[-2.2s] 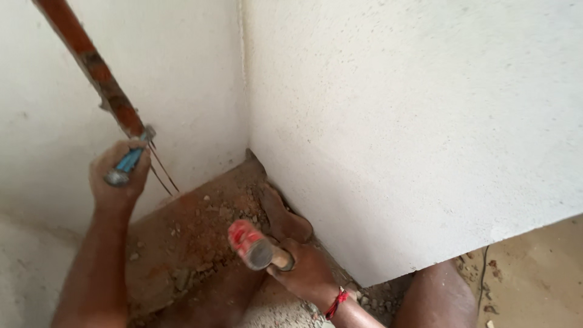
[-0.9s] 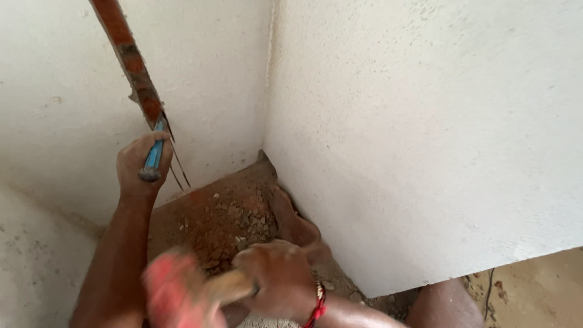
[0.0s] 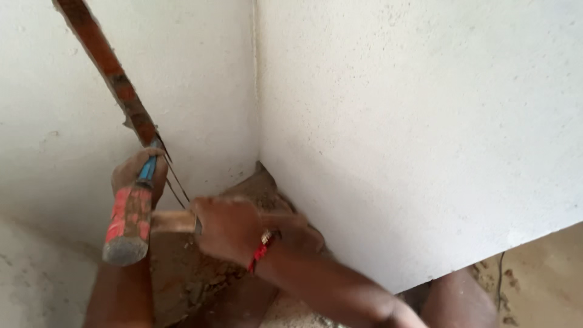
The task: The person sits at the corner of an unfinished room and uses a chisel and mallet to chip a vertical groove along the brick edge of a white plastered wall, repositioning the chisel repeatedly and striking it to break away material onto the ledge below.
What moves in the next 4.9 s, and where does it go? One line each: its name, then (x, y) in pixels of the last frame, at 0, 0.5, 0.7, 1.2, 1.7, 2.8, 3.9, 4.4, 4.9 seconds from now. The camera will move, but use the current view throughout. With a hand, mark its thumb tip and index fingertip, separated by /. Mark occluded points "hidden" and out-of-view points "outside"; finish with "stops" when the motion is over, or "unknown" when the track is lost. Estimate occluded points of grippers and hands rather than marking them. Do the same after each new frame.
blue steel chisel: (148, 167) (150, 166) (150, 167) (152, 165) (188, 157) (139, 180) (140, 178) (155, 186) (108, 145)
red-headed mallet with wooden handle: (178, 221) (181, 216) (209, 319) (212, 314) (294, 268) (335, 285) (337, 295) stops
left hand: (164, 156)/(160, 148) (168, 150)/(165, 145) (165, 156)/(162, 152) (167, 153)/(163, 152) (188, 156)/(182, 155) (154, 151)/(156, 156) (158, 170)/(143, 167) (172, 171)/(156, 174) (136, 138)/(120, 137)
right hand: (192, 219)/(190, 203) (206, 212)/(203, 203) (202, 273)/(203, 269) (195, 268)/(207, 257) (281, 282)/(286, 261) (319, 298)/(325, 301) (319, 302)/(330, 310) stops

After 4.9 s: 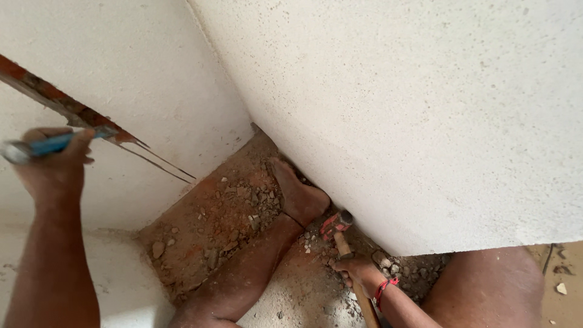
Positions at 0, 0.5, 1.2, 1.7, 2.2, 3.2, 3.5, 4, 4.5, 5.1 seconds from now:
blue steel chisel: (58, 142) (66, 122) (75, 108) (84, 117) (89, 107) (101, 94) (103, 93) (89, 86) (99, 95) (88, 90)
red-headed mallet with wooden handle: (345, 252) (345, 251) (345, 249) (345, 250) (344, 250) (141, 75) (135, 33) (216, 56) (161, 88) (190, 86)
left hand: (87, 128)/(69, 131) (93, 122)/(79, 119) (76, 102)/(68, 99) (89, 119)/(90, 116) (106, 113)/(97, 118) (109, 103)/(102, 109) (114, 104)/(104, 112) (107, 96)/(92, 107) (112, 99)/(98, 104) (106, 100)/(93, 107)
right hand: (326, 260)/(337, 266) (325, 260)/(338, 267) (328, 260)/(338, 264) (328, 262)/(337, 265) (327, 263)/(337, 266) (133, 106)/(149, 95) (98, 73)/(137, 69) (205, 89)/(221, 83) (154, 122)/(164, 93) (184, 117)/(191, 102)

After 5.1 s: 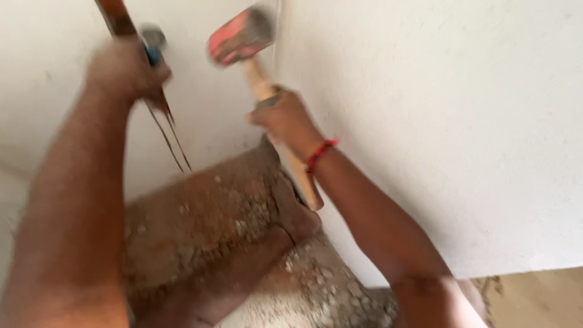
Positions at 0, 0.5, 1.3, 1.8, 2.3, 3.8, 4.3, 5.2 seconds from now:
blue steel chisel: (154, 56) (150, 61) (142, 62) (145, 65) (191, 157) (277, 248) (224, 163) (181, 145)
red-headed mallet with wooden handle: (262, 88) (205, 76) (248, 89) (203, 75) (316, 191) hidden (312, 282) (312, 282)
left hand: (168, 70)/(149, 71) (173, 64)/(153, 69) (169, 61)/(138, 60) (168, 77)/(138, 73) (207, 151)/(199, 154) (281, 282)/(281, 266) (242, 239)/(239, 236) (263, 247)/(264, 243)
right hand: (247, 112)/(255, 102) (203, 91)/(210, 80) (229, 114)/(237, 101) (211, 95)/(213, 83) (295, 206)/(307, 186) (279, 246)/(271, 251) (221, 157)/(224, 170) (178, 129)/(175, 150)

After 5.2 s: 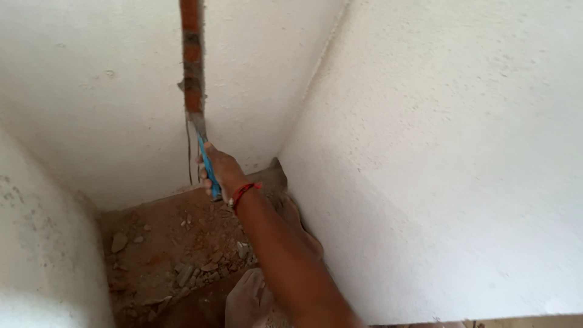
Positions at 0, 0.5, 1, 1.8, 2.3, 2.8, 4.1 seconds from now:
blue steel chisel: (206, 159) (205, 154) (265, 254) outside outside outside (194, 166)
left hand: (271, 274)/(271, 270) (272, 276)/(271, 272) (260, 273)/(254, 285) outside outside/(295, 327) outside/(296, 325) (210, 163)/(199, 164)
right hand: (206, 143)/(198, 163) (203, 144)/(201, 164) (258, 255)/(261, 266) outside outside outside (303, 325)/(308, 313)

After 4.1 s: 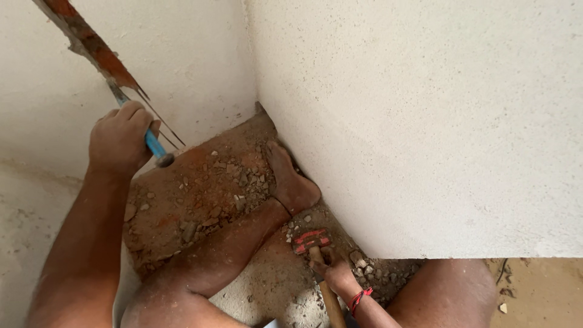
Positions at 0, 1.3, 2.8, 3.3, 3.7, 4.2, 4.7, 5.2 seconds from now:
blue steel chisel: (141, 129) (129, 131) (130, 121) (138, 119) (133, 114) (148, 119) (138, 126) (132, 123)
red-headed mallet with wooden handle: (317, 261) (317, 257) (192, 215) (205, 221) (189, 188) (205, 192) (276, 225) (254, 223)
left hand: (160, 122)/(146, 126) (140, 124)/(141, 114) (145, 112)/(141, 109) (145, 110)/(142, 103) (143, 112)/(143, 106) (152, 115)/(149, 111) (151, 112)/(145, 104) (147, 112)/(140, 106)
right hand: (308, 260)/(316, 248) (301, 258)/(304, 259) (187, 222)/(196, 209) (201, 238)/(201, 211) (190, 200)/(198, 190) (212, 215)/(211, 194) (261, 239)/(268, 228) (237, 233)/(257, 228)

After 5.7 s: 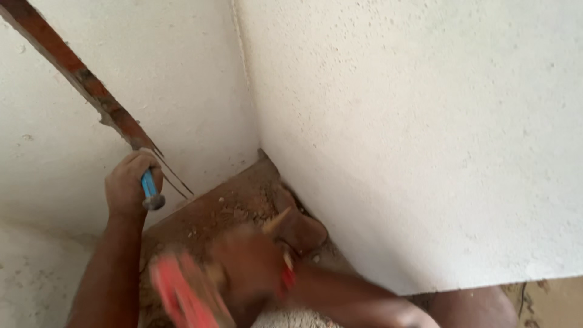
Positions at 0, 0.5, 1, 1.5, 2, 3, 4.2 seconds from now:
blue steel chisel: (147, 179) (143, 181) (142, 179) (138, 180) (135, 183) (134, 182) (87, 168)
red-headed mallet with wooden handle: (215, 276) (202, 296) (239, 265) (231, 282) (220, 272) (179, 289) (177, 208)
left hand: (159, 165)/(156, 165) (153, 156)/(149, 157) (155, 166)/(153, 166) (153, 162)/(150, 165) (147, 160)/(149, 165) (146, 158)/(148, 164) (118, 140)/(123, 147)
right hand: (212, 290)/(222, 264) (201, 288)/(214, 281) (204, 313)/(219, 301) outside/(201, 316) (163, 314)/(190, 310) (168, 283)/(180, 273) (175, 221)/(185, 213)

